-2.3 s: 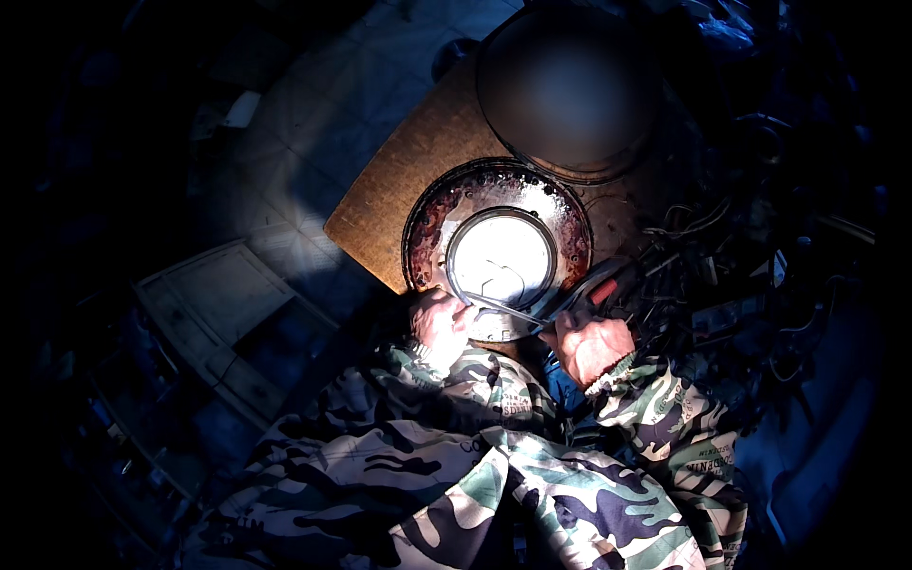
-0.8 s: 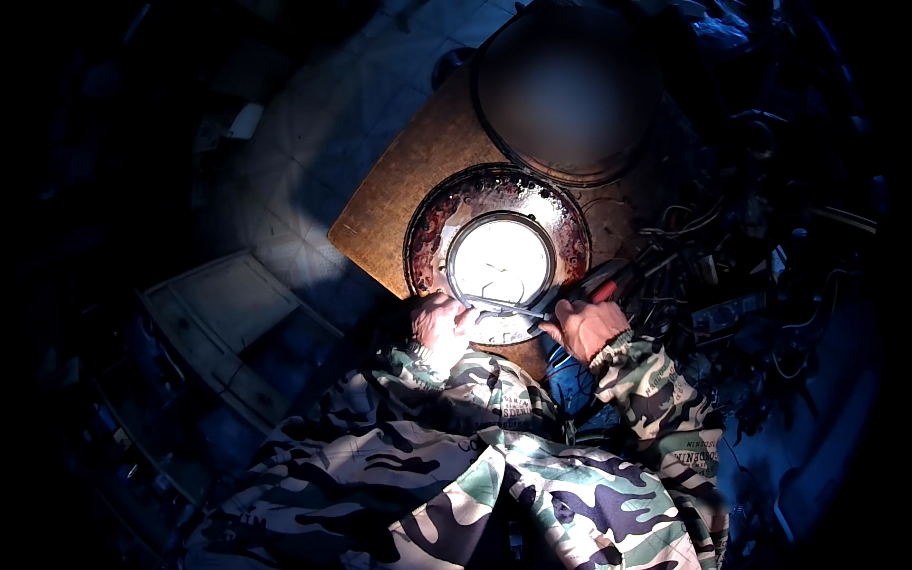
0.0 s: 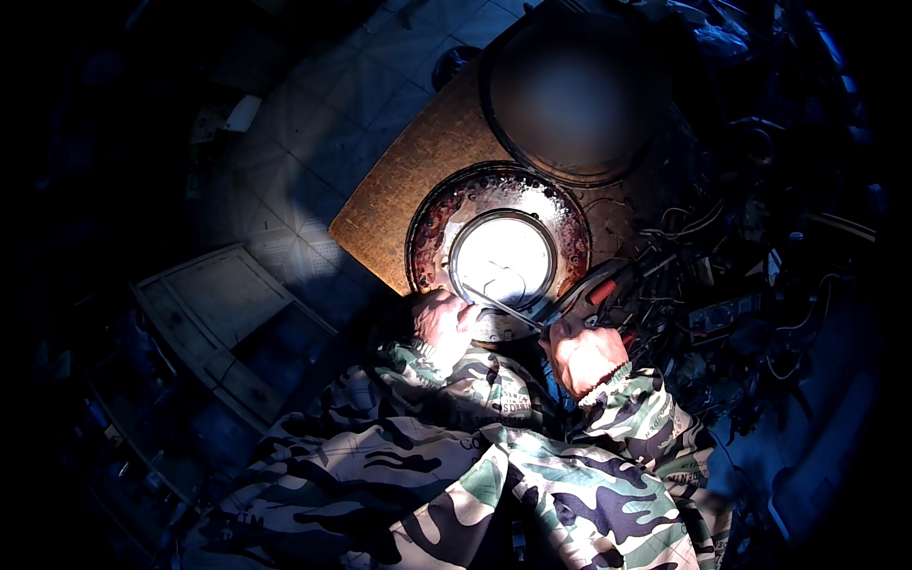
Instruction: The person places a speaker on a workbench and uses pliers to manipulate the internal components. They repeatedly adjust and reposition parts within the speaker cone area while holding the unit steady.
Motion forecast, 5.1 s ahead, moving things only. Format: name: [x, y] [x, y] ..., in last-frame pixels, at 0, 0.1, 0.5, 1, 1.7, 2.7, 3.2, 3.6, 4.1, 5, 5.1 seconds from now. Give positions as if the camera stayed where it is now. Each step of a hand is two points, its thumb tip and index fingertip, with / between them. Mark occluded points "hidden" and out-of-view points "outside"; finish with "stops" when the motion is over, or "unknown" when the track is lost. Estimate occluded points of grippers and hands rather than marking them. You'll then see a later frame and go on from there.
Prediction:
screwdriver with yellow and black handle: [533, 325] [533, 325] [528, 332] [512, 323] [544, 307] [520, 344] [508, 347] [502, 341] [487, 345] [506, 340] [497, 341]
left hand: [476, 309]/[467, 309] [475, 308]/[467, 309] [475, 309]/[466, 308] [478, 310]/[464, 309] [476, 313]/[467, 314] [474, 314]/[463, 318] [468, 311]/[462, 312] [464, 308]/[458, 305] [452, 306]/[450, 304] [446, 286]/[458, 278] [447, 290]/[462, 280]
right hand: [555, 342]/[569, 358] [555, 344]/[568, 358] [543, 401]/[539, 397] [530, 367]/[534, 335] [559, 323]/[571, 311] [522, 358]/[541, 356] [505, 359]/[524, 360] [496, 355]/[515, 359] [480, 358]/[495, 361] [499, 349]/[514, 350] [490, 351]/[500, 348]

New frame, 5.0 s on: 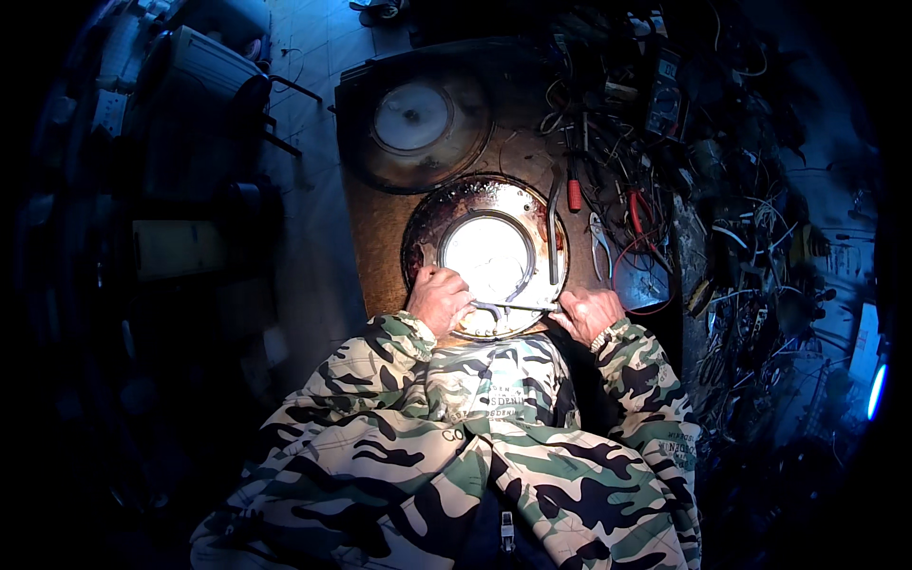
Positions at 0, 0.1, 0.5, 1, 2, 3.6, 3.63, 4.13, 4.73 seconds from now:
round stained metal plate with heating ring: [484, 256] [479, 259] [483, 257] [505, 256] [511, 253] [511, 256] [511, 256] [512, 255] [508, 248]
screwdriver with yellow and black handle: [539, 306] [535, 313] [537, 315] [564, 301] [585, 290] stops
long flat metal tool: [551, 225] [551, 225] [551, 225] [551, 225] [551, 225] [557, 347] [551, 349] stops
left hand: [467, 311]/[468, 297] [469, 313]/[471, 297] [482, 313]/[484, 301] [508, 312]/[508, 302] [521, 303]/[523, 285] [481, 274]/[493, 272] [482, 273]/[493, 271] [480, 272]/[491, 272] [555, 300]/[553, 287]
right hand: [552, 317]/[567, 307] [547, 325]/[559, 315] [542, 323]/[558, 313] [591, 292]/[594, 292] [633, 285]/[642, 263] [573, 371]/[577, 369] [565, 374]/[569, 371] [552, 367]/[558, 366] [545, 358]/[554, 364]

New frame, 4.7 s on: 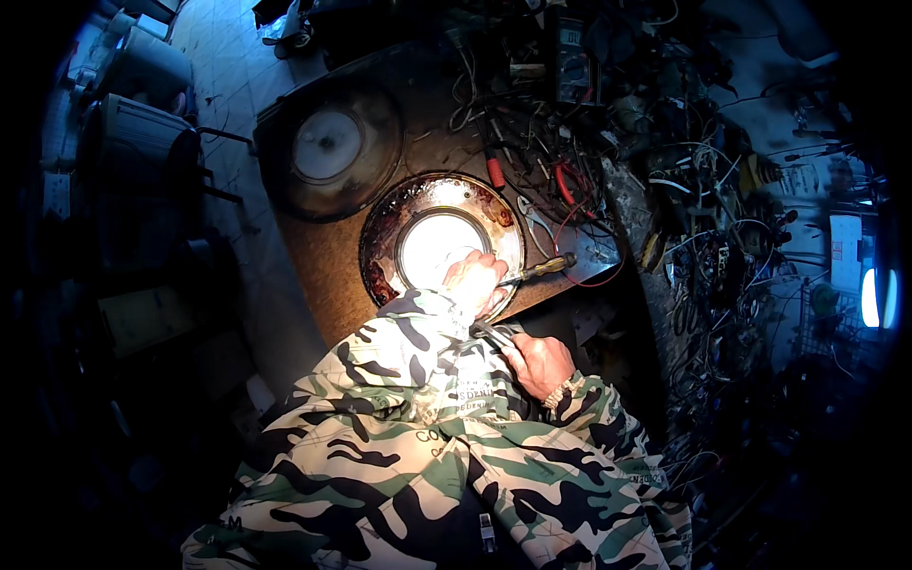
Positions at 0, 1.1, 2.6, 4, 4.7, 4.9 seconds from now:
round stained metal plate with heating ring: [443, 251] [444, 254] [444, 248] [442, 240] [462, 247] [460, 246]
screwdriver with yellow and black handle: [523, 275] [364, 229] [369, 222] [372, 217] [410, 216] [439, 218]
long flat metal tool: [502, 341] [486, 333] [486, 326] [470, 326] [513, 325] [507, 325]
left hand: [502, 289]/[498, 276] [366, 246]/[352, 251] [366, 243]/[355, 246] [373, 244]/[363, 242] [404, 245]/[395, 242] [430, 238]/[419, 229]
right hand: [506, 350]/[517, 351] [504, 356]/[516, 355] [502, 347]/[509, 342] [481, 357]/[484, 359] [529, 352]/[539, 363] [521, 352]/[532, 363]

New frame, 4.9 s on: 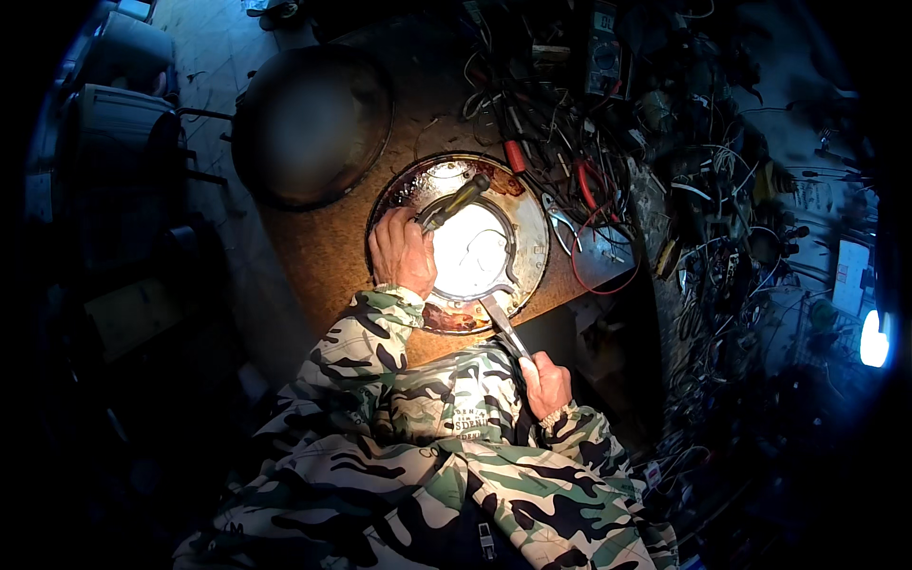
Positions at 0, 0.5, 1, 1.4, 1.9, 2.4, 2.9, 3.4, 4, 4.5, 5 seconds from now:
long flat metal tool: [509, 332] [503, 335] [502, 331] [509, 330] [506, 331] [505, 326] [507, 325] [523, 318] stops
right hand: [522, 361]/[532, 371] [514, 361]/[523, 370] [512, 360]/[522, 369] [518, 356]/[534, 362] [515, 357]/[532, 367] [516, 354]/[531, 364] [516, 352]/[536, 361] [533, 332]/[557, 338] [526, 341]/[548, 344] [528, 329]/[550, 333] [531, 331]/[550, 331]

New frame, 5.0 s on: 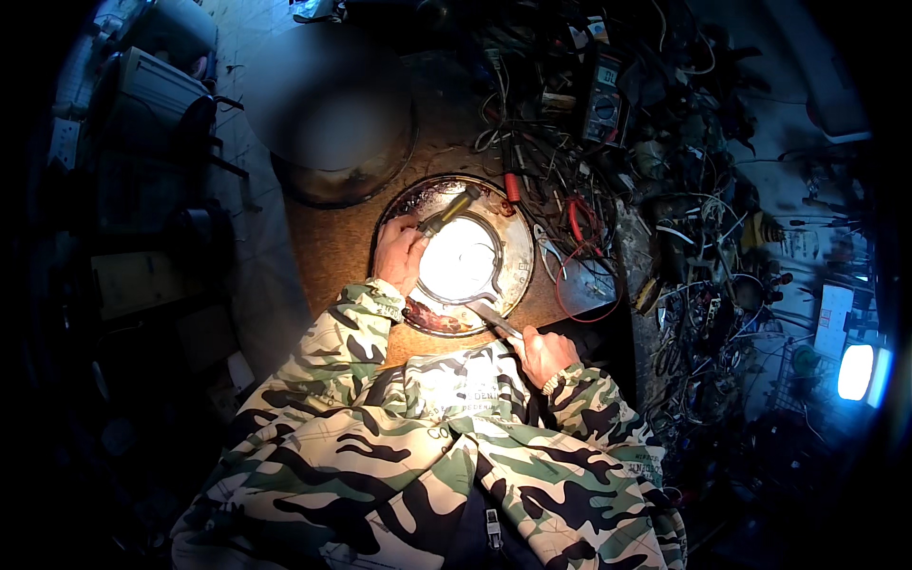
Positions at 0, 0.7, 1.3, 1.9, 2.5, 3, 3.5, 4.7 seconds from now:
screwdriver with yellow and black handle: [436, 224] [344, 262] [346, 304] [384, 330] [400, 350] [419, 367] [430, 377] [442, 366]
left hand: [425, 242]/[419, 238] [378, 311]/[383, 280] [351, 308]/[354, 292] [358, 326]/[375, 317] [381, 377]/[390, 349] [409, 400]/[410, 374] [424, 410]/[422, 386] [445, 385]/[433, 381]

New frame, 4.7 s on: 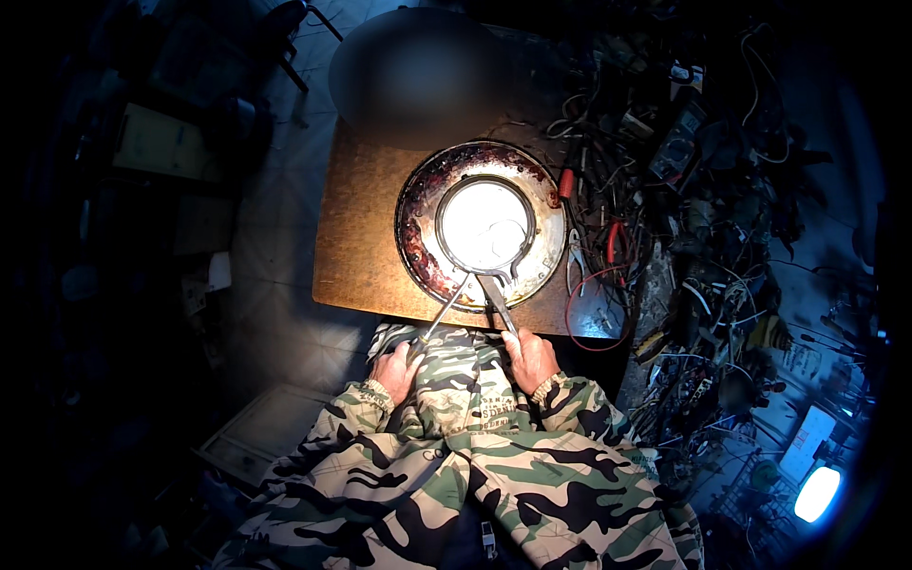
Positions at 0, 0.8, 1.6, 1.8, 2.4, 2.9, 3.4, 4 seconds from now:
screwdriver with yellow and black handle: [425, 338] [430, 340] [426, 344] [428, 340] [429, 339] [414, 337] [402, 328] [402, 322]
left hand: [420, 358]/[408, 349] [427, 360]/[415, 354] [421, 368]/[407, 370] [424, 359]/[411, 357] [427, 358]/[415, 355] [407, 364]/[397, 374] [393, 350]/[390, 349] [389, 350]/[381, 359]
right hand: [504, 335]/[515, 345] [515, 324]/[527, 336] [515, 321]/[529, 333] [512, 325]/[523, 335] [517, 314]/[530, 322] stops

